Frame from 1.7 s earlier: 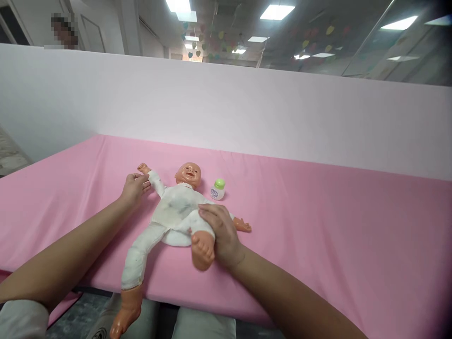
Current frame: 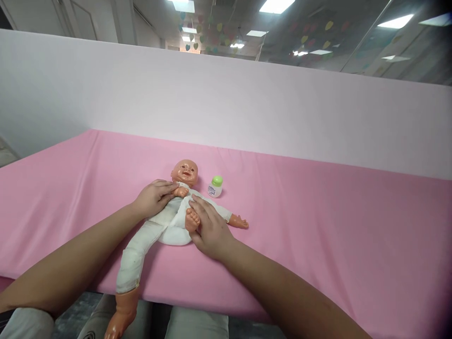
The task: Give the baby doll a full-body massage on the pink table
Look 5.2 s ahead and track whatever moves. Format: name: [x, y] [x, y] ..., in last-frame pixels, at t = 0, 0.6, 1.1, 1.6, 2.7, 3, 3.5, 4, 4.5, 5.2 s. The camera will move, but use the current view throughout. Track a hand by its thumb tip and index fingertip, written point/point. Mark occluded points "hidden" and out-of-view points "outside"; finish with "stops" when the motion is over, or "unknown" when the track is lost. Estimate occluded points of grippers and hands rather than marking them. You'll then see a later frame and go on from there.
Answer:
left hand: [175, 195]/[182, 187] [147, 174]/[143, 171] [175, 194]/[181, 184] unknown
right hand: [193, 223]/[187, 203] [167, 307]/[159, 290] [188, 227]/[183, 206] [167, 311]/[159, 296] [171, 309]/[156, 291] [179, 290]/[166, 273] [186, 242]/[179, 226] [180, 300]/[169, 278] [189, 233]/[185, 213] [183, 288]/[170, 268]

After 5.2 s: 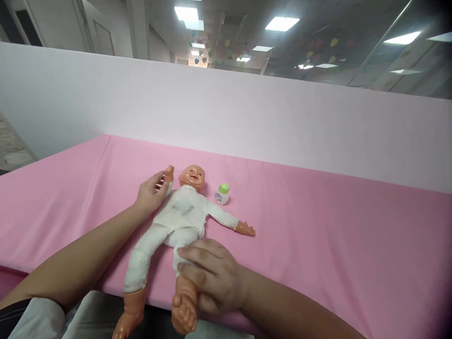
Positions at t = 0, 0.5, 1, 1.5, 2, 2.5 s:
left hand: [167, 184]/[167, 173] [175, 190]/[179, 180] unknown
right hand: [190, 291]/[178, 269] [197, 243]/[193, 223] [187, 305]/[173, 286] [200, 235]/[194, 213] [183, 317]/[175, 295] [197, 228]/[206, 235]

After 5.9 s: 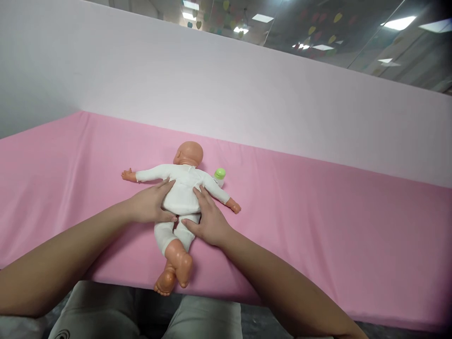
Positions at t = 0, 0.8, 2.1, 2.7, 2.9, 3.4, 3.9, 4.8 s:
baby doll with white cloth body: [184, 190] [185, 192] [185, 195] [185, 192] [185, 193] [185, 195] [184, 202] [185, 204]
left hand: [176, 218]/[178, 180] [168, 221]/[177, 181] [174, 207]/[189, 195] [181, 218]/[183, 215] [181, 222]/[176, 224] [179, 210]/[181, 213] [181, 206]/[184, 200] [183, 205]/[188, 191]
right hand: [184, 222]/[193, 188] [198, 225]/[194, 190] [201, 212]/[198, 198] [191, 218]/[187, 215] [188, 224]/[184, 221] [190, 215]/[186, 210] [190, 211]/[188, 201] [188, 209]/[188, 189]

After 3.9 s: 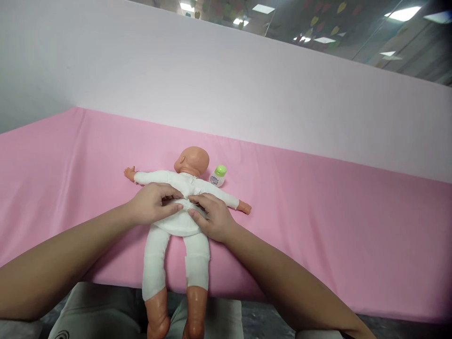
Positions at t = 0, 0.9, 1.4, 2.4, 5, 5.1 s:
baby doll with white cloth body: [184, 201] [185, 202] [185, 201] [178, 197] [193, 210] [189, 204]
left hand: [181, 205]/[184, 199] [183, 204]/[188, 188] [182, 204]/[185, 187] [178, 187]/[179, 191] [183, 215]/[190, 196] [182, 207]/[188, 196]
right hand: [189, 210]/[187, 199] [188, 207]/[188, 187] [187, 207]/[192, 183] [196, 195]/[187, 186] [210, 217]/[202, 205] [208, 217]/[199, 202]

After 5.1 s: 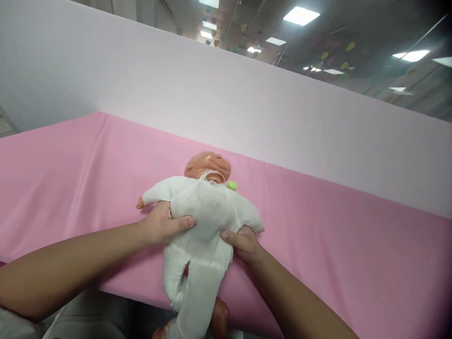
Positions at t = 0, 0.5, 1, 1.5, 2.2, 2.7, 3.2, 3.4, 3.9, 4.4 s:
baby doll with white cloth body: [202, 217] [201, 212] [197, 205] [199, 198] [197, 203] [195, 215] [192, 215] [189, 218] stops
left hand: [197, 220]/[201, 208] [193, 210]/[194, 209] [185, 202]/[172, 205] [179, 235]/[199, 214] [160, 240]/[179, 238] [176, 219]/[187, 210] unknown
right hand: [221, 233]/[209, 216] [215, 223]/[208, 212] [211, 212]/[220, 223] [209, 242]/[197, 216] [213, 245]/[195, 230] [217, 218]/[209, 205] [212, 167]/[212, 163] [206, 174]/[208, 166] [205, 174]/[207, 168] [203, 177]/[207, 167]

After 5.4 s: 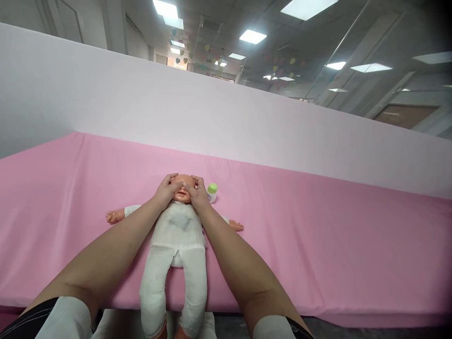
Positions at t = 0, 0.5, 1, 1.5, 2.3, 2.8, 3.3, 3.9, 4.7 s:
left hand: [183, 182]/[178, 174] [177, 180]/[176, 174] [182, 181]/[178, 175] [177, 180]/[177, 174] [177, 181]/[177, 174] [183, 181]/[179, 175] [179, 182]/[177, 174] [178, 179]/[178, 176] [182, 194]/[177, 184]
right hand: [185, 184]/[191, 176] [192, 183]/[191, 175] [185, 183]/[191, 177] [191, 183]/[191, 174] [191, 183]/[191, 175] [186, 182]/[191, 176] [188, 184]/[190, 175] [194, 181]/[192, 177] [183, 196]/[192, 183]

